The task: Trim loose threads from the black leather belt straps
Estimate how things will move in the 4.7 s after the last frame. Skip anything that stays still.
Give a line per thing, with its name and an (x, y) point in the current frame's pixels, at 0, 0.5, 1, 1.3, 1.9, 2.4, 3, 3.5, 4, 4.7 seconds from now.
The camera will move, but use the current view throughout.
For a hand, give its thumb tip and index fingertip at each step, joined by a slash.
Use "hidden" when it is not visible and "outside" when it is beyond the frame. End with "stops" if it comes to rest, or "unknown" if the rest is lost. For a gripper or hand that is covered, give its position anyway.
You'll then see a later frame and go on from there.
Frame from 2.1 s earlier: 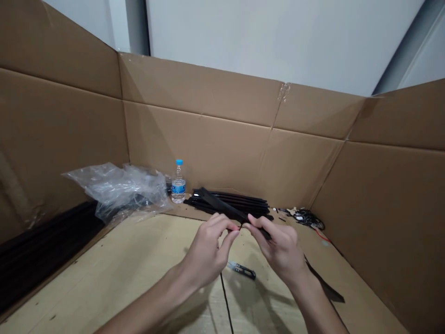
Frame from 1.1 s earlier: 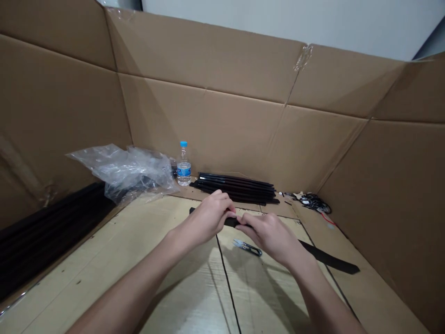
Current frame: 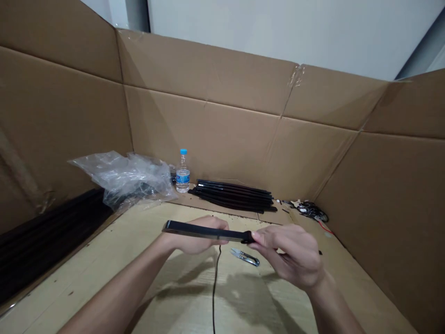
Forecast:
long curved black strap: (252, 238) (265, 260) (274, 281) (277, 277) (276, 243) (262, 242) (261, 238) stops
thin black cord: (216, 274) (254, 283) (248, 317) (255, 312) (247, 280) (238, 269) (234, 265) (228, 273) stops
left hand: (225, 241)/(227, 244) (253, 248)/(260, 246) (263, 268)/(265, 259) (258, 265)/(266, 268) (267, 244)/(262, 235) (253, 219)/(242, 216) (249, 215)/(239, 218) (249, 219)/(238, 213) (250, 222)/(240, 216) (247, 222)/(241, 221)
right hand: (253, 241)/(255, 251) (265, 263)/(267, 274) (275, 278)/(272, 290) (274, 282)/(260, 279) (265, 241)/(270, 225) (255, 228)/(254, 206) (244, 229)/(247, 207) (244, 227)/(249, 207) (247, 231)/(251, 208) (245, 227)/(254, 213)

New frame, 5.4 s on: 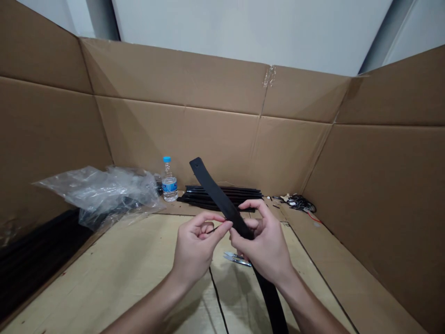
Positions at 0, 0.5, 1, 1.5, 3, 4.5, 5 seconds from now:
long curved black strap: (247, 235) (243, 236) (245, 232) (234, 232) (230, 236) (232, 234) (235, 238)
thin black cord: (213, 282) (212, 279) (211, 283) (207, 277) (198, 281) (200, 280) (202, 282)
left hand: (232, 223)/(225, 226) (229, 219)/(225, 233) (230, 222)/(225, 227) (229, 222)/(222, 221) (223, 217)/(212, 222) (221, 216)/(208, 223) (224, 217)/(209, 227)
right hand: (228, 230)/(239, 211) (231, 221)/(232, 225) (232, 224)/(229, 221) (227, 233)/(216, 220) (229, 229)/(226, 218) (235, 216)/(236, 231) (228, 219)/(234, 230)

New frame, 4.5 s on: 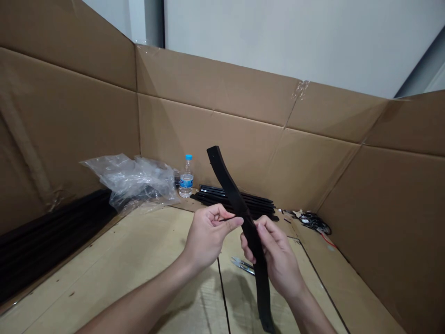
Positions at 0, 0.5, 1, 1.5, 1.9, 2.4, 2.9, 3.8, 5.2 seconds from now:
long curved black strap: (253, 239) (255, 244) (251, 231) (253, 242) (248, 240) (248, 242) (253, 251) (245, 232) (248, 242)
left hand: (244, 220)/(230, 224) (247, 221)/(230, 228) (253, 235)/(233, 219) (259, 235)/(234, 226) (245, 223)/(227, 221) (252, 237)/(232, 222) (252, 244)/(242, 234) (253, 243)/(232, 222) (251, 233)/(228, 221)
right hand: (258, 223)/(256, 237) (251, 224)/(253, 236) (253, 229)/(243, 223) (244, 244)/(250, 249) (248, 227)/(252, 244) (242, 239)/(239, 240) (252, 229)/(255, 245) (245, 236)/(240, 221) (245, 233)/(240, 223)

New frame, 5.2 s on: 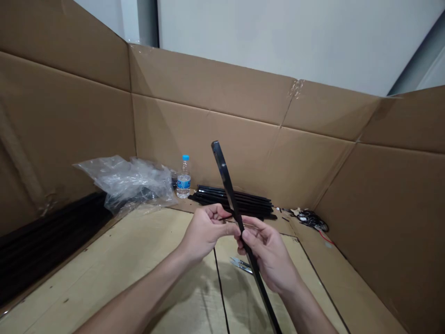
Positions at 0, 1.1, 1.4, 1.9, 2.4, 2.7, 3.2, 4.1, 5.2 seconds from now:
left hand: (248, 232)/(225, 221) (241, 215)/(224, 223) (246, 229)/(225, 220) (250, 236)/(229, 230) (247, 221)/(227, 228) (244, 222)/(223, 220) (245, 231)/(228, 226) (239, 216)/(223, 224) (246, 231)/(228, 229)
right hand: (242, 233)/(237, 223) (251, 224)/(254, 239) (240, 235)/(236, 220) (235, 247)/(248, 244) (252, 221)/(245, 239) (243, 231)/(239, 223) (236, 242)/(249, 240) (251, 223)/(256, 238) (247, 229)/(254, 241)

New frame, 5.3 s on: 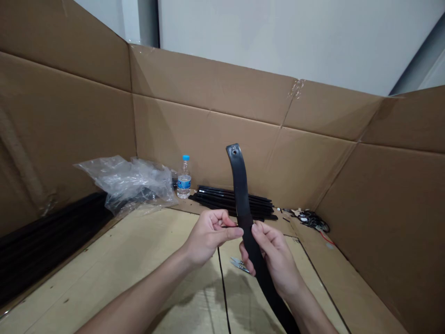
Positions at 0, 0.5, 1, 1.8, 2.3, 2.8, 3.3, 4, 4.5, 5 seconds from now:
long curved black strap: (252, 245) (250, 245) (249, 241) (254, 244) (252, 242) (245, 238) (252, 244) (249, 242) (247, 244) (251, 245)
left hand: (247, 230)/(228, 230) (245, 227)/(225, 229) (246, 228)/(227, 223) (247, 228)/(228, 231) (240, 218)/(223, 227) (250, 233)/(230, 225) (248, 236)/(228, 233) (242, 219)/(226, 227) (249, 235)/(230, 231) (248, 229)/(230, 233)
right hand: (251, 225)/(250, 242) (253, 221)/(243, 238) (246, 228)/(240, 222) (255, 222)/(249, 239) (251, 223)/(256, 236) (238, 241)/(235, 233) (240, 241)/(252, 242) (250, 224)/(251, 237) (238, 241)/(245, 241) (249, 228)/(255, 243)

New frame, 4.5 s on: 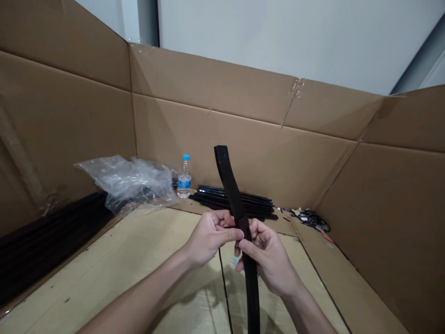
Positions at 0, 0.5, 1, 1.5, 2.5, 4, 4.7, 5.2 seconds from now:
left hand: (250, 235)/(231, 231) (250, 229)/(231, 232) (247, 225)/(230, 234) (239, 216)/(233, 230) (256, 243)/(243, 233) (250, 238)/(238, 232) (245, 221)/(228, 228) (249, 233)/(228, 227)
right hand: (239, 241)/(246, 241) (250, 227)/(256, 243) (254, 221)/(250, 237) (253, 218)/(256, 234) (233, 261)/(248, 247) (240, 246)/(248, 241) (253, 220)/(248, 234) (236, 245)/(236, 236)

